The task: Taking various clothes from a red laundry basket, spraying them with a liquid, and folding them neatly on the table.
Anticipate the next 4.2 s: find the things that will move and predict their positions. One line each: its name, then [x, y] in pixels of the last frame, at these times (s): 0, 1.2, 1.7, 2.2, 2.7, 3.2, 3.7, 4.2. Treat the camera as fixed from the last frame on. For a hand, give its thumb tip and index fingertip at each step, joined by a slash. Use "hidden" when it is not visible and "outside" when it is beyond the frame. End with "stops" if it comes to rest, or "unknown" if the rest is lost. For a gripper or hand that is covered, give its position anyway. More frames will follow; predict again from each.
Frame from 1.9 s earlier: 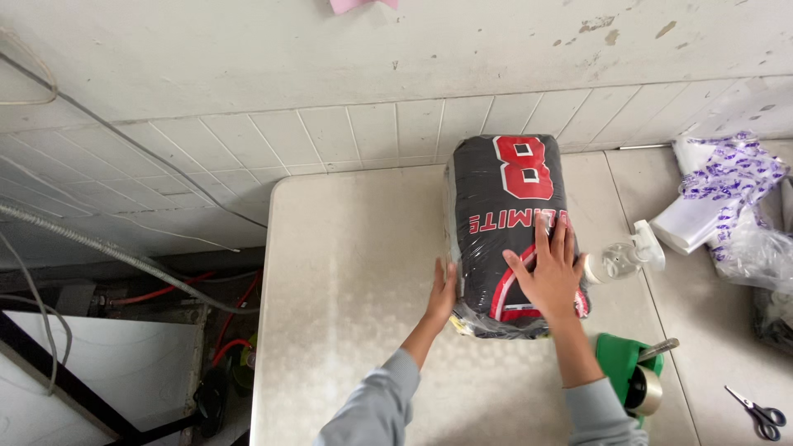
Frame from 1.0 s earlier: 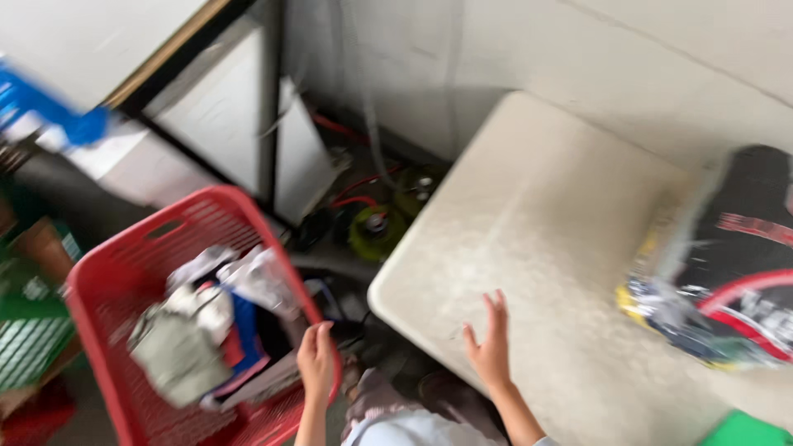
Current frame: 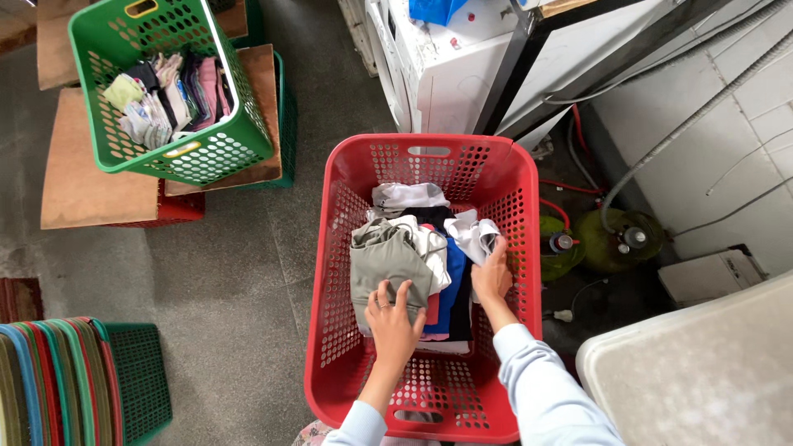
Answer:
white strappy top: [473, 237] outside outside outside stops
stack of folded clothes with olive top: [400, 270] [400, 270] [400, 270] [400, 270] [400, 270] [400, 270] [400, 270] [414, 293]
left hand: [421, 319]/[408, 289] outside/[710, 427] outside outside [473, 333]/[456, 313] [409, 300]/[389, 273] [427, 291]/[405, 267] [388, 286]/[374, 298]
right hand: [478, 272]/[499, 243] outside outside outside outside/[624, 439] [462, 329]/[481, 312] [463, 333]/[471, 328] [458, 295]/[479, 294]

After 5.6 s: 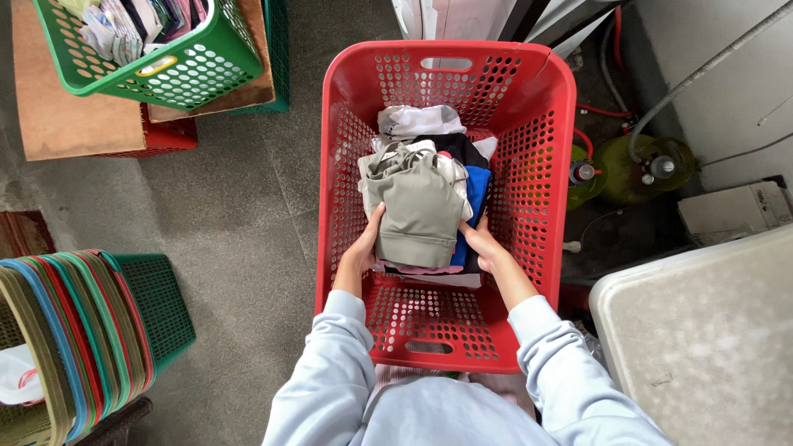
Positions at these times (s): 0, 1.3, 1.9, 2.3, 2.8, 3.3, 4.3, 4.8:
stack of folded clothes with olive top: [419, 208] [421, 198] [623, 288] [747, 346] outside outside stops
folded Hard Rock Cafe hoodie: hidden hidden [442, 214] [442, 214] [442, 214] [442, 214] [427, 200] [438, 186]
left hand: [399, 195]/[388, 221] [408, 201]/[392, 206] [616, 335]/[587, 301] outside/[768, 352] outside [481, 284]/[478, 274] [385, 243]/[371, 252] [386, 215]/[389, 227]
right hand: [455, 219]/[485, 221] [447, 200]/[484, 203] [717, 316]/[732, 286] outside outside [608, 351]/[612, 322] [464, 243]/[474, 246] [471, 219]/[486, 211]

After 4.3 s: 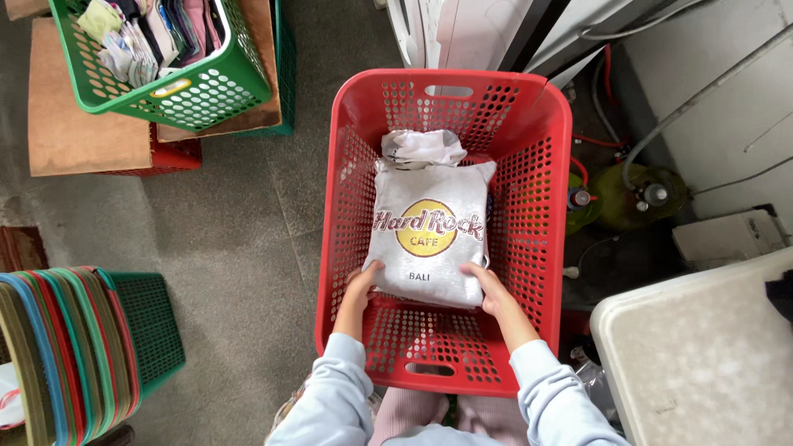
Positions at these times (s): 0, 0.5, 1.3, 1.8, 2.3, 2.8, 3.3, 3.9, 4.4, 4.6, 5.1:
folded Hard Rock Cafe hoodie: [428, 228] [439, 216] [718, 395] [754, 392] [748, 383] stops
folded pale grey garment: hidden [454, 272] [454, 272] [454, 272] [454, 272] [454, 272] [428, 235] [427, 223] [450, 252] [452, 264] [532, 332]
left hand: [385, 269]/[370, 278] [387, 241]/[390, 254] [671, 423]/[628, 408] [708, 430]/[678, 401] [427, 316]/[430, 308] [330, 321]/[314, 309] [331, 320]/[315, 308] [371, 305]/[410, 312] [380, 268]/[396, 286] [401, 279]/[402, 294] [491, 441]/[489, 384]
right hand: [463, 270]/[473, 274] [471, 248]/[485, 240] outside outside/[789, 425] [603, 392]/[602, 382] [458, 289]/[477, 286] [450, 287]/[460, 283] [456, 255]/[457, 254] [477, 300]/[497, 283] [484, 315]/[502, 292] [628, 444]/[637, 406]

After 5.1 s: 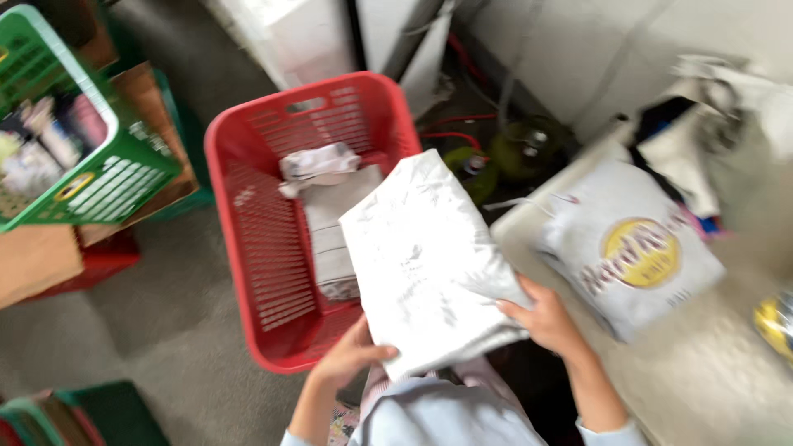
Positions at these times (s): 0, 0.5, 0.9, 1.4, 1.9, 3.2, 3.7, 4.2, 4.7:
plastic-wrapped clothes bundle with black number 8 jersey: [777, 325] [777, 325] [777, 325] [777, 325] [777, 325] outside outside outside outside
folded pale grey garment: [428, 266] [740, 408] [722, 407] [728, 390] stops
left hand: [394, 353]/[393, 316] outside outside/[697, 427] [682, 420]/[693, 377] outside outside outside outside outside
right hand: [502, 311]/[504, 281] outside outside outside outside outside outside outside outside

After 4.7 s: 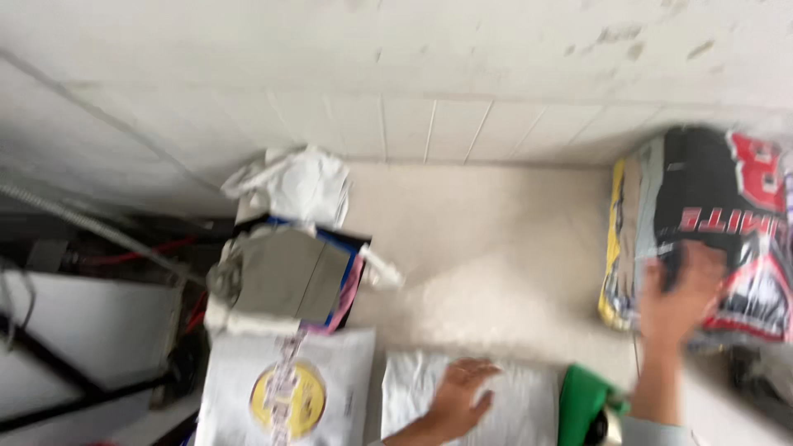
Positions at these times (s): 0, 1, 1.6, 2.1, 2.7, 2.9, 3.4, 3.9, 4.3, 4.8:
folded heather-grey garment with seams: outside outside outside outside outside outside outside outside outside [498, 410]
stack of folded light grey and patterned shorts: hidden hidden hidden hidden hidden hidden outside outside outside [516, 398]
left hand: [491, 393]/[501, 372] outside outside outside outside outside outside outside outside outside
right hand: [639, 269]/[679, 250] outside outside outside outside outside outside outside outside unknown

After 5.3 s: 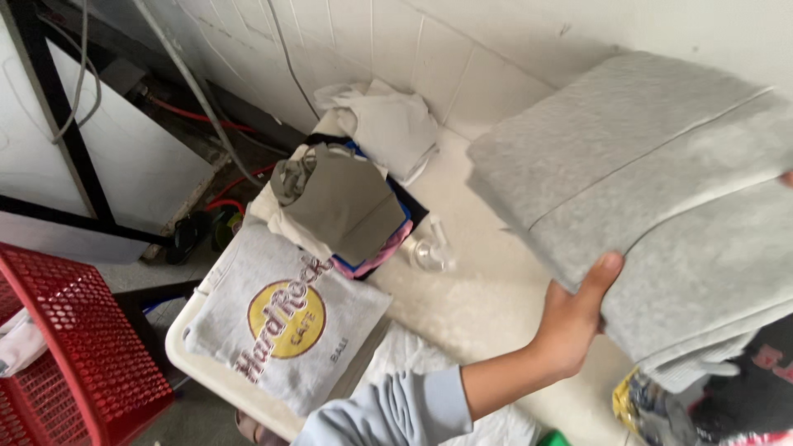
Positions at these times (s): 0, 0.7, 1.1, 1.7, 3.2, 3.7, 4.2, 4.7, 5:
clear spray bottle with white trigger: [432, 249] [432, 249] [436, 252] [635, 343] [662, 340] stops
folded heather-grey garment with seams: [650, 204] [527, 213] [529, 213] [529, 213] [529, 222] [527, 226] [540, 238] [481, 335] [482, 299]
stack of folded light grey and patterned shorts: [694, 365] [452, 186] [449, 169] stops
left hand: [616, 266]/[616, 261] [468, 364]/[471, 360] [420, 360]/[425, 354] [457, 274]/[448, 261] [487, 193]/[447, 167] [501, 177]/[466, 151] [490, 195]/[482, 177] [442, 270]/[424, 230] [436, 266]/[432, 222]
right hand: [745, 209]/[739, 204] [567, 241]/[588, 242] [417, 284]/[451, 244] [582, 351]/[641, 363] [569, 240]/[585, 260] [565, 229]/[598, 243] [583, 272]/[612, 258] [548, 349]/[558, 345] [538, 324]/[568, 310]

